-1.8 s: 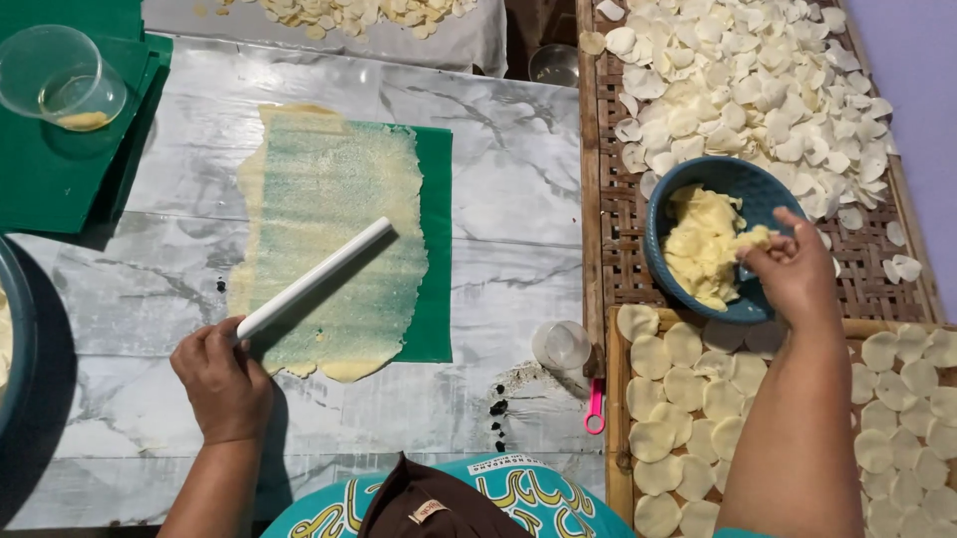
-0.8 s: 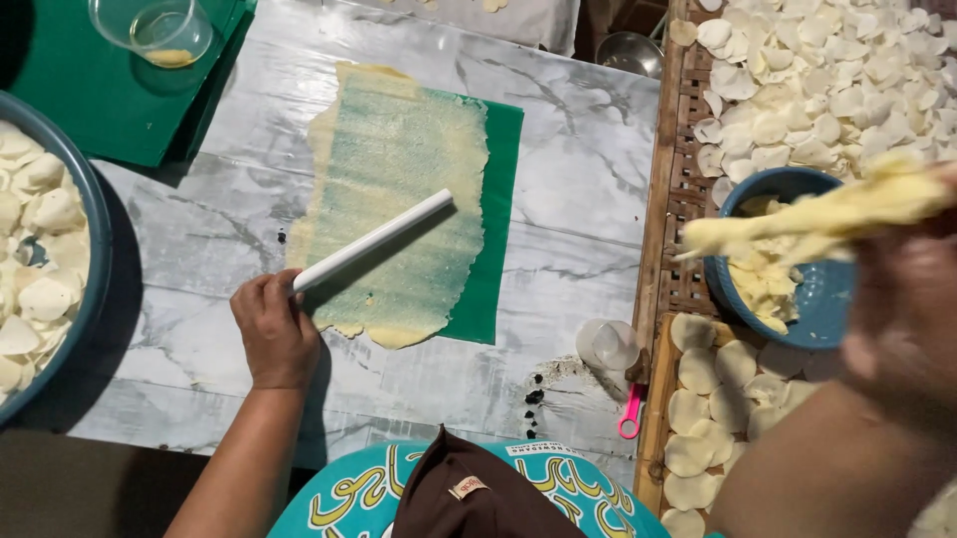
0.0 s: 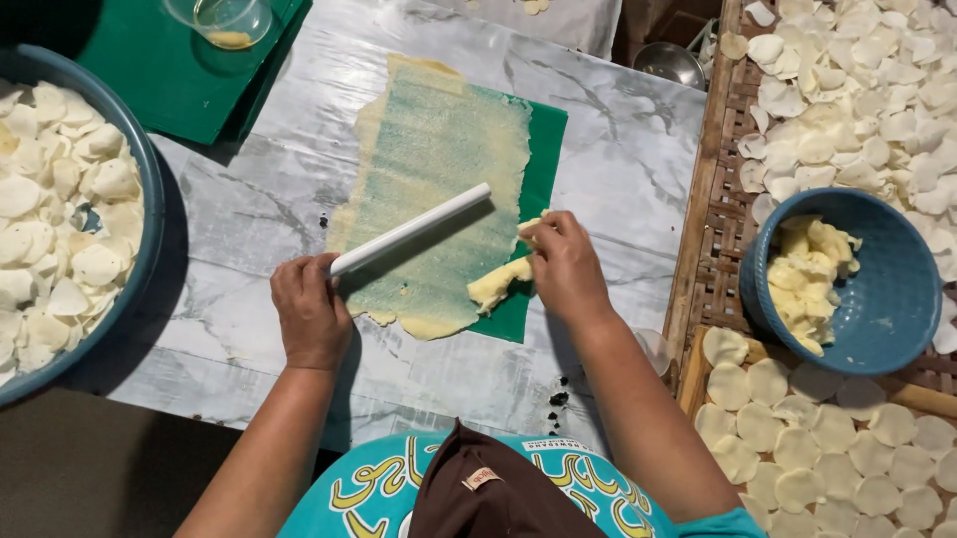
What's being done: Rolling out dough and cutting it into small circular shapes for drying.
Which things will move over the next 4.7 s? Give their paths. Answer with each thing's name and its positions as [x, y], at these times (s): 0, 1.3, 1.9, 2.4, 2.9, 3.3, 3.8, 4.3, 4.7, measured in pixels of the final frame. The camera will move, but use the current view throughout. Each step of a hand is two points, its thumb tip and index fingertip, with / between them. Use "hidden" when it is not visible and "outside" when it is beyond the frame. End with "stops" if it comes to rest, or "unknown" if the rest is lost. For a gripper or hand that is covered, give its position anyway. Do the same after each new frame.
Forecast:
white rolling pin: [407, 232] [411, 229] [524, 276] [532, 274] [531, 274] [528, 271] [529, 268] [520, 275] [515, 287]
lump of yellow dough: [508, 272] [506, 263] [528, 265] [531, 278] [532, 263] [527, 260] [526, 263] [523, 254] [525, 255]
left hand: [339, 282]/[336, 257] [344, 284]/[341, 266] [464, 269]/[478, 249] [490, 254]/[482, 218] [492, 241]/[484, 193] [494, 239]/[481, 193] [491, 255]/[485, 213] [483, 239]/[476, 191] [485, 266]/[474, 222]
right hand: [536, 257]/[523, 240] [535, 274]/[518, 256] [569, 264]/[579, 279] [584, 253]/[590, 268] [581, 239]/[608, 208] [573, 242]/[601, 206] [576, 246]/[583, 274] [563, 241]/[589, 206] [555, 272]/[582, 241]

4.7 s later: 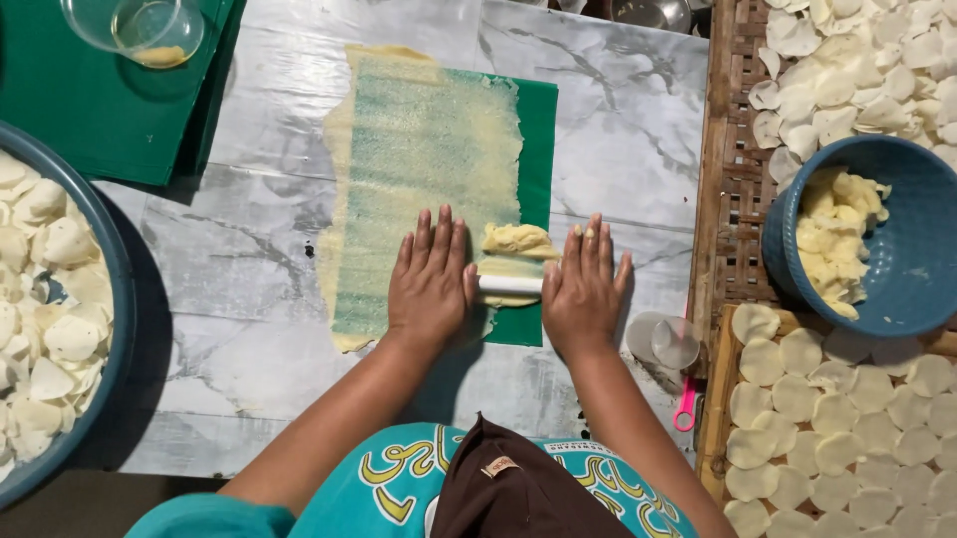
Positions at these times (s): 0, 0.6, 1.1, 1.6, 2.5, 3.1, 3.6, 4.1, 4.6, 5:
white rolling pin: [510, 284] [507, 294] [495, 332] [495, 299] [504, 292] [522, 234] [525, 227] [516, 255] [511, 267] [508, 282]
lump of yellow dough: [517, 250] [512, 246] [518, 238] [518, 238] [518, 238] [526, 222] [526, 230] [523, 216] [521, 216] [519, 208]
left hand: [477, 266]/[461, 222] [462, 240]/[443, 196] [457, 331]/[440, 277] [454, 306]/[442, 258] [463, 284]/[454, 246] [481, 205]/[463, 159] [477, 149]/[452, 96] [473, 232]/[464, 182] [465, 204]/[443, 159] [465, 245]/[436, 197]
right hand: [549, 264]/[574, 229] [557, 241]/[581, 213] [531, 335]/[556, 292] [533, 318]/[557, 275] [543, 311]/[547, 276] [547, 240]/[574, 198] [579, 179]/[597, 151] [559, 244]/[583, 206] [555, 215]/[583, 179] [547, 254]/[580, 217]

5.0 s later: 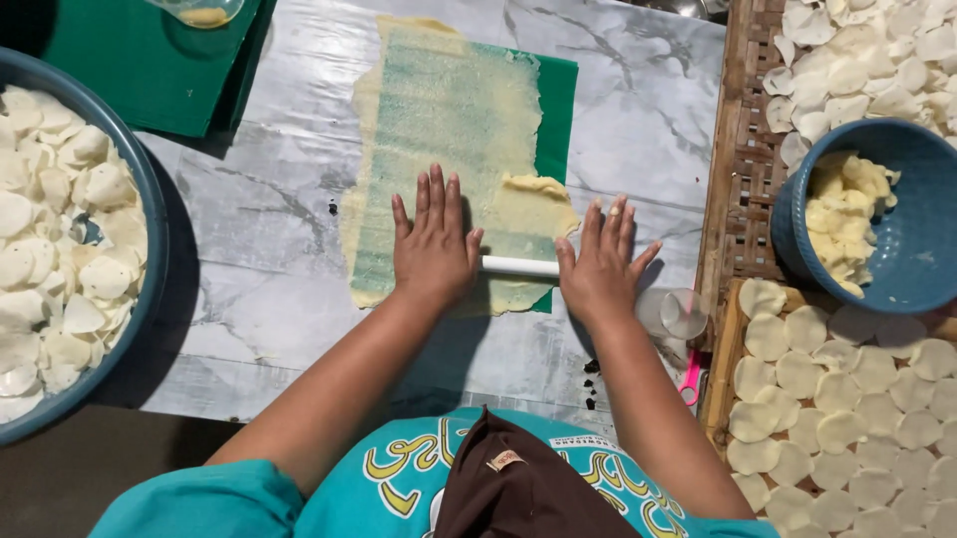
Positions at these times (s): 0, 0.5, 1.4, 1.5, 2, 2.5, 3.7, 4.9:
white rolling pin: [520, 267] [523, 298] [545, 210] [540, 210] [546, 190] [541, 230] [535, 232] [516, 325]
lump of yellow dough: [534, 191] [534, 191] [557, 214] [552, 213] [554, 191] [550, 179] stops
left hand: [479, 228]/[451, 178] [487, 277]/[469, 225] [490, 203]/[504, 177] [491, 195]/[494, 176] [512, 143]/[495, 99] [494, 239]/[480, 183] [498, 149]/[470, 97] [452, 340]/[466, 294]
right hand: [561, 242]/[597, 205] [561, 277]/[582, 238] [581, 233]/[596, 193] [588, 210]/[610, 181] [593, 158]/[630, 130] [571, 249]/[620, 217] [586, 168]/[627, 135] [556, 338]/[579, 297]

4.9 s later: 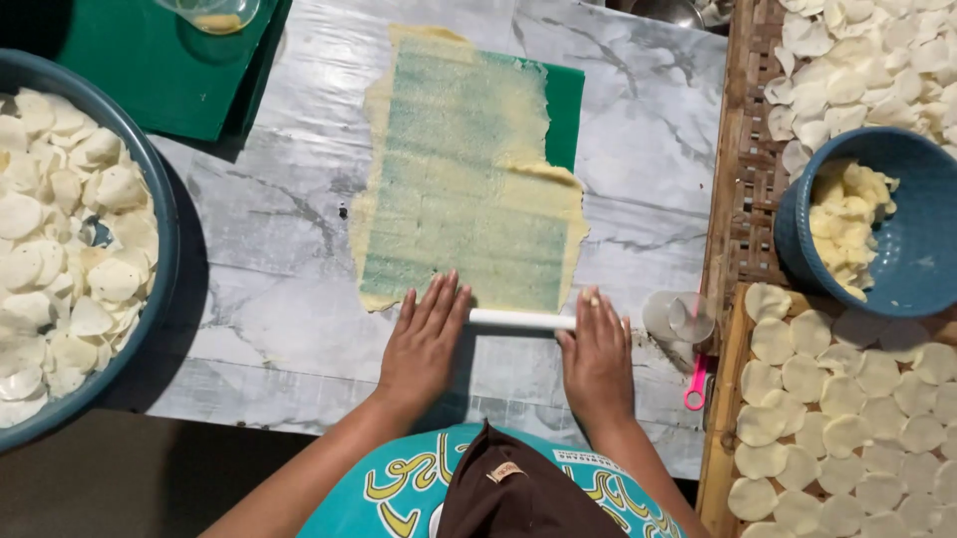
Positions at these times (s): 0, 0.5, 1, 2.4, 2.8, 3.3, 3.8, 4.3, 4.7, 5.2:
white rolling pin: [519, 320] [517, 222] [554, 150] [551, 160] [555, 159] [559, 123] [559, 134] [560, 113] [562, 106] [565, 71]
lump of yellow dough: [540, 178] [540, 178] [559, 127] [572, 133] [572, 133] [557, 116] [566, 117] [561, 94] [559, 91] hidden
left hand: [456, 335]/[469, 289] [493, 234]/[478, 186] [519, 77]/[502, 36] [512, 135]/[498, 91] [513, 122]/[507, 85] [525, 83]/[526, 36] [525, 95]/[521, 53] [531, 60]/[516, 15] [534, 89]/[520, 50] [524, 6]/outside
right hand: [558, 333]/[580, 293] [558, 244]/[590, 203] [588, 94]/[624, 54] [587, 161]/[621, 129] [589, 183]/[590, 158] [590, 107]/[613, 80] [587, 135]/[623, 101] [587, 99]/[626, 63] [592, 83]/[637, 43] [607, 73]/[622, 60]

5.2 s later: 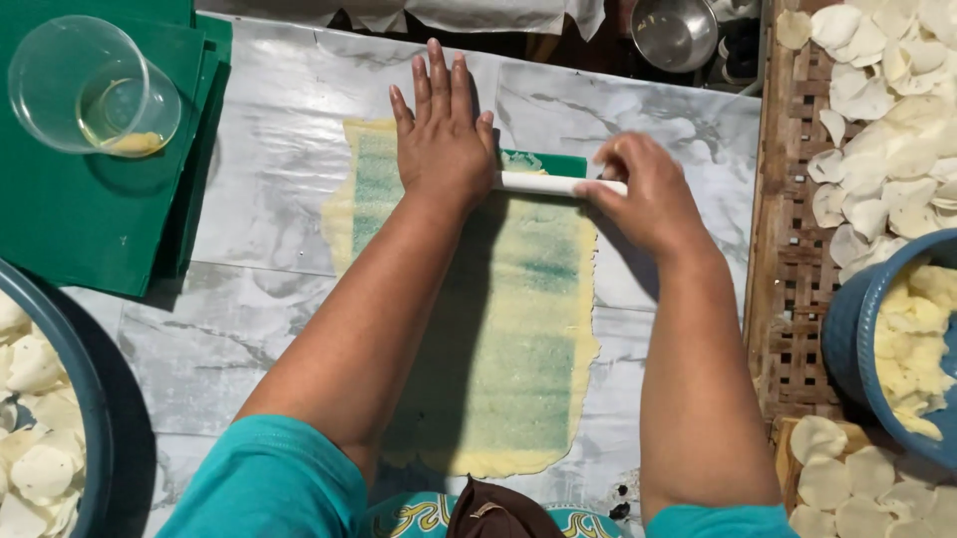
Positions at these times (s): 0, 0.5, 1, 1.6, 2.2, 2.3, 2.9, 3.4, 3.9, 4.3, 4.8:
white rolling pin: [535, 184] [552, 242] [540, 166] [521, 143] [531, 198] [526, 174] [536, 159] [546, 153] [548, 147] [543, 149] [545, 181]
small scrap of dough: hidden hidden hidden hidden [527, 134] [527, 134] [529, 132] [601, 76] [561, 182] [559, 203] [559, 203]
left hand: [483, 112]/[451, 57] [488, 232]/[470, 179] [494, 84]/[471, 29] [437, 4]/outside [472, 173]/[457, 123] [478, 136]/[457, 87] [479, 115]/[457, 57] [473, 104]/[449, 50] [477, 93]/[449, 42] [483, 85]/[448, 39] [491, 106]/[461, 56]
right hand: [583, 187]/[600, 173] [561, 258]/[591, 210] [578, 112]/[604, 74] [596, 164]/[596, 155] [539, 208]/[579, 164] [539, 167]/[581, 126] [535, 148]/[539, 128] [615, 76]/[609, 66] [583, 186]/[574, 172] [622, 162]/[604, 144] [581, 144]/[607, 119]

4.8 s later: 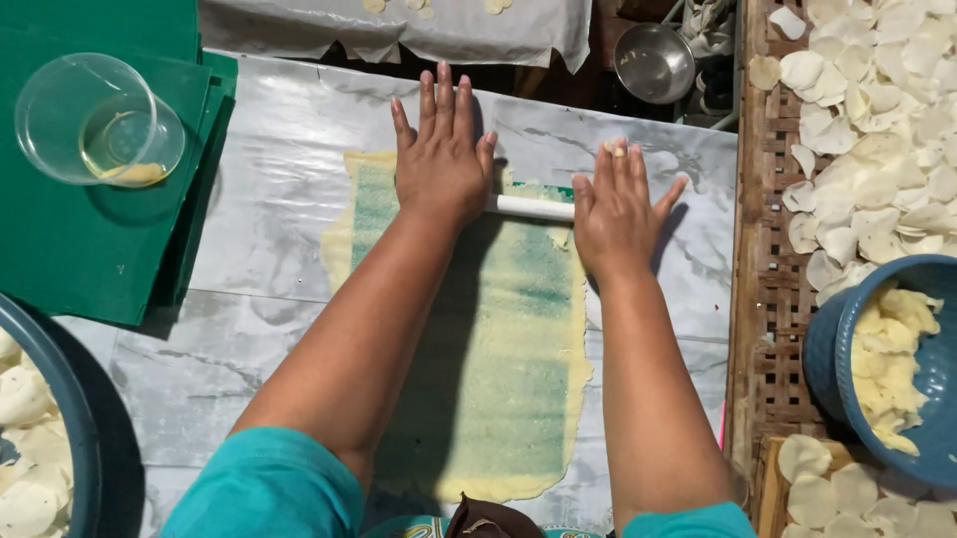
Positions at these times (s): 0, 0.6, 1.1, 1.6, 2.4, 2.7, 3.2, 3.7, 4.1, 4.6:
white rolling pin: [541, 209] [537, 212] [539, 176] [529, 271] [521, 156] [520, 168] [450, 247] [437, 174] [429, 178] [430, 167]
left hand: [487, 132]/[457, 80] [485, 161]/[466, 106] [493, 189]/[491, 153] [459, 273]/[477, 243] [499, 95]/[467, 93] [474, 169]/[468, 142] [398, 248]/[391, 199] [381, 109]/[360, 59] [377, 116]/[354, 65] [357, 45]/[321, 9]
right hand: [578, 174]/[605, 147] [573, 184]/[607, 154] [571, 159]/[589, 128] [550, 291]/[583, 245] [572, 93]/[581, 109] [564, 189]/[567, 160] [476, 270]/[483, 221] [468, 122]/[486, 79] [464, 150]/[487, 101] [486, 194]/[483, 167]

